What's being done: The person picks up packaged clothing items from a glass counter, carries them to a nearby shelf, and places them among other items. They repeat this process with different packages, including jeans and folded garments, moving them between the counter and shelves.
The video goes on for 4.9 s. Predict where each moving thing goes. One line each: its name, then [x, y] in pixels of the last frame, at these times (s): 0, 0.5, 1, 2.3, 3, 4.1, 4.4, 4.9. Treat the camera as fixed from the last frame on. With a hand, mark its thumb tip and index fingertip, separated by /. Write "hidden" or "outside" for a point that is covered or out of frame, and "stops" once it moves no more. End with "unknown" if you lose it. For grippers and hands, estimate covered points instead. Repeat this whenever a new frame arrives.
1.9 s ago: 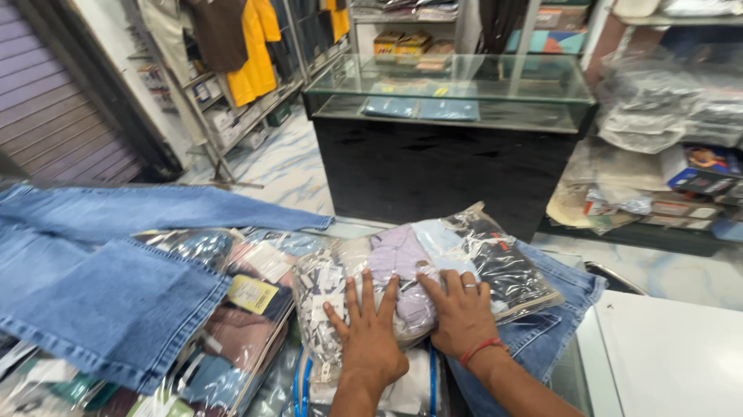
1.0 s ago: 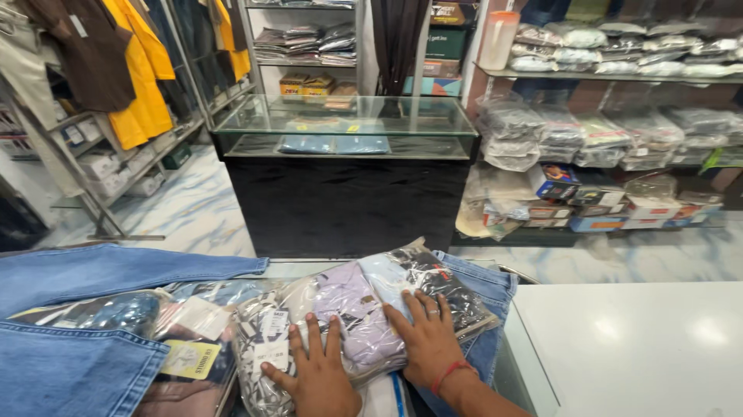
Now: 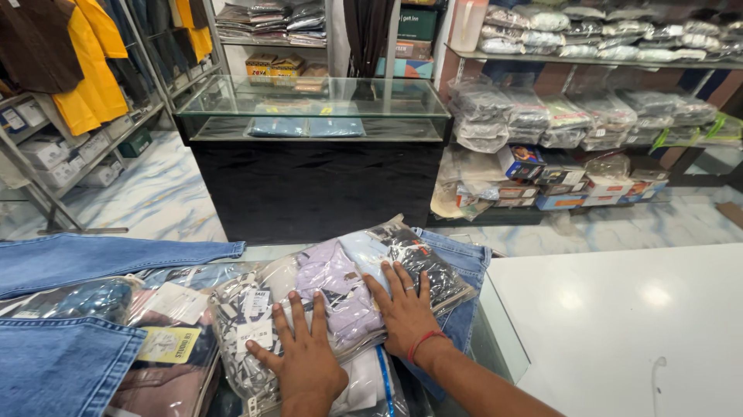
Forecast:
clear pack of patterned, lavender, pale blue and black garments: [338, 299] [337, 298] [340, 293] [591, 265] outside outside outside outside
left hand: [332, 365]/[314, 295] [331, 363]/[317, 297] [334, 362]/[318, 295] [567, 296]/[594, 246] outside outside outside outside
right hand: [386, 331]/[366, 273] [392, 335]/[369, 273] [397, 316]/[372, 275] [646, 290]/[644, 227] outside outside outside outside

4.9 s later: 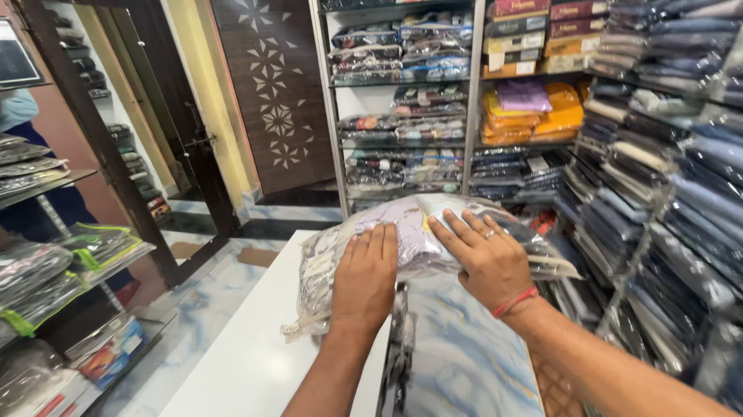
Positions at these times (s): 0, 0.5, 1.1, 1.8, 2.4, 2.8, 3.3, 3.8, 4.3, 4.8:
clear pack of patterned, lavender, pale blue and black garments: [410, 243] [437, 168] [419, 133] [417, 119] [396, 113] [385, 108] [363, 107] stops
left hand: [386, 251]/[392, 211] [423, 170]/[423, 143] [407, 134]/[410, 114] [407, 123]/[409, 110] [385, 118]/[387, 106] [377, 111]/[379, 100] [351, 104]/[358, 95] [356, 112]/[362, 102] [366, 125]/[366, 111] [367, 125]/[365, 112]
right hand: [466, 261]/[432, 220] [468, 187]/[446, 156] [442, 150]/[427, 124] [432, 137]/[424, 111] [411, 124]/[400, 107] [399, 118]/[390, 101] [374, 111]/[370, 97] [375, 122]/[370, 106] [379, 126]/[378, 109] [377, 128]/[377, 110]

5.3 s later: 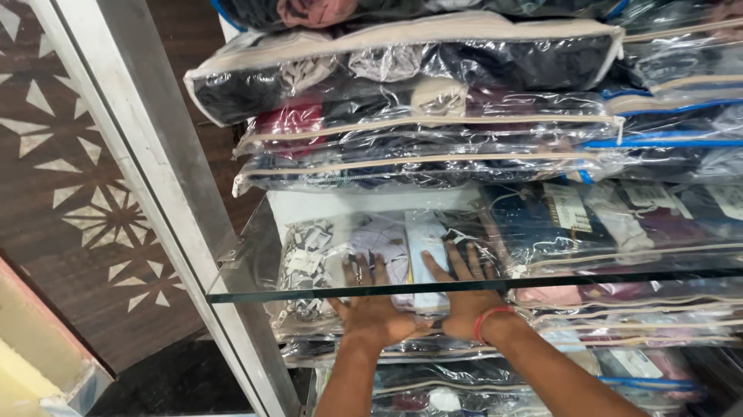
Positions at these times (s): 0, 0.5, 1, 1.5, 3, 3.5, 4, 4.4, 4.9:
left hand: [427, 329]/[376, 262] [479, 267]/[441, 245] [673, 293]/[616, 246] outside unknown
right hand: [436, 324]/[423, 251] [445, 293]/[446, 244] [600, 335]/[604, 286] outside unknown

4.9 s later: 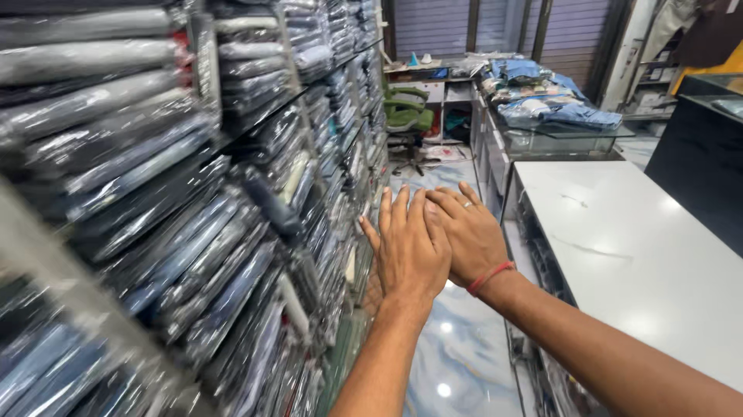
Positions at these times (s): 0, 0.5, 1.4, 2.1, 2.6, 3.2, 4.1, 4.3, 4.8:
clear pack of maroon, blue, pink and navy garments: hidden hidden [530, 90] [530, 90] [530, 90] [530, 90] [535, 90] [536, 89] [553, 76]
left hand: [431, 211]/[421, 191] [440, 143]/[436, 133] [477, 90]/[475, 86] [489, 66]/[491, 62] [510, 73]/[511, 70] [535, 87]/[536, 86] [538, 89]/[541, 81] [538, 89]/[541, 81] [549, 87]/[556, 76]
right hand: [425, 229]/[421, 204] [439, 158]/[440, 140] [475, 101]/[476, 91] [489, 75]/[492, 68] [510, 80]/[513, 76] [536, 92]/[538, 88] [546, 101]/[557, 116] [549, 97]/[546, 112] [568, 84]/[566, 96]

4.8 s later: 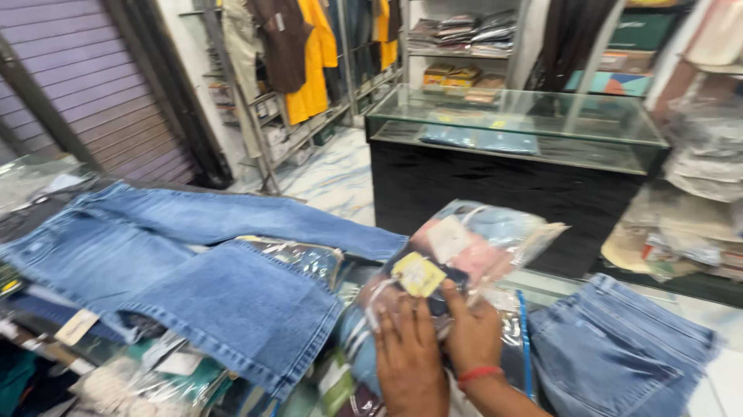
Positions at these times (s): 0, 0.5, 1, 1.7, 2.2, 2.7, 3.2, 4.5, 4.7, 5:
clear pack of maroon, blue, pink and navy garments: [416, 303] [508, 344] [506, 335] [494, 332] [499, 332] [504, 336] [509, 334] [504, 340] [507, 335] [505, 333]
left hand: [428, 333]/[415, 294] [524, 406]/[521, 353] [485, 330]/[462, 294] [464, 298]/[430, 271] [498, 284]/[461, 260] [491, 305]/[469, 278] [464, 292]/[415, 278] [459, 334]/[441, 300] [476, 337]/[461, 300] [475, 343]/[461, 305]
right hand: [449, 289]/[448, 309] [562, 380]/[572, 384] [544, 301]/[565, 276] [550, 290]/[570, 278] [535, 305]/[541, 278] [507, 308]/[501, 289] [551, 301]/[579, 283] [553, 318]/[559, 290] [507, 331]/[512, 296] [484, 343]/[489, 302]

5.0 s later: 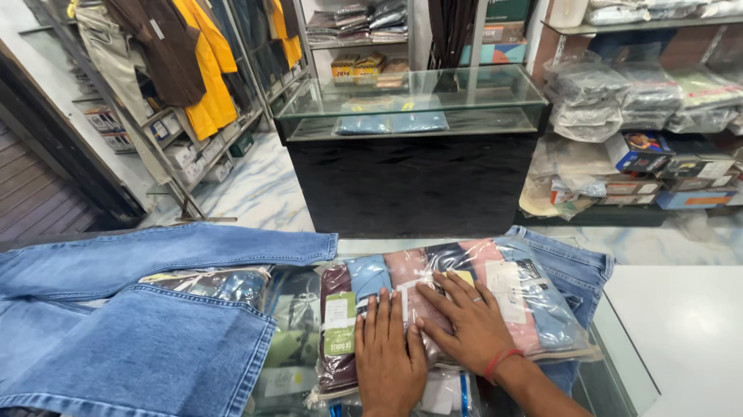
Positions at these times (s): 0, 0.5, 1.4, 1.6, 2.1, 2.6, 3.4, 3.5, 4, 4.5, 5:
left hand: [412, 327]/[392, 294] [414, 332]/[389, 297] [400, 371]/[389, 306] [394, 353]/[386, 299] [390, 358]/[390, 304] [411, 341]/[412, 289] [419, 354]/[416, 300] [418, 357]/[415, 302] [427, 378]/[419, 308] [379, 336]/[355, 305] [320, 334]/[324, 367]
right hand: [420, 325]/[418, 283] [423, 319]/[443, 271] [479, 363]/[441, 291] [492, 346]/[442, 290] [486, 342]/[454, 299] [485, 337]/[453, 286] [467, 351]/[456, 292] [470, 353]/[455, 291] [500, 353]/[462, 285] [450, 333]/[466, 285] outside/[341, 387]

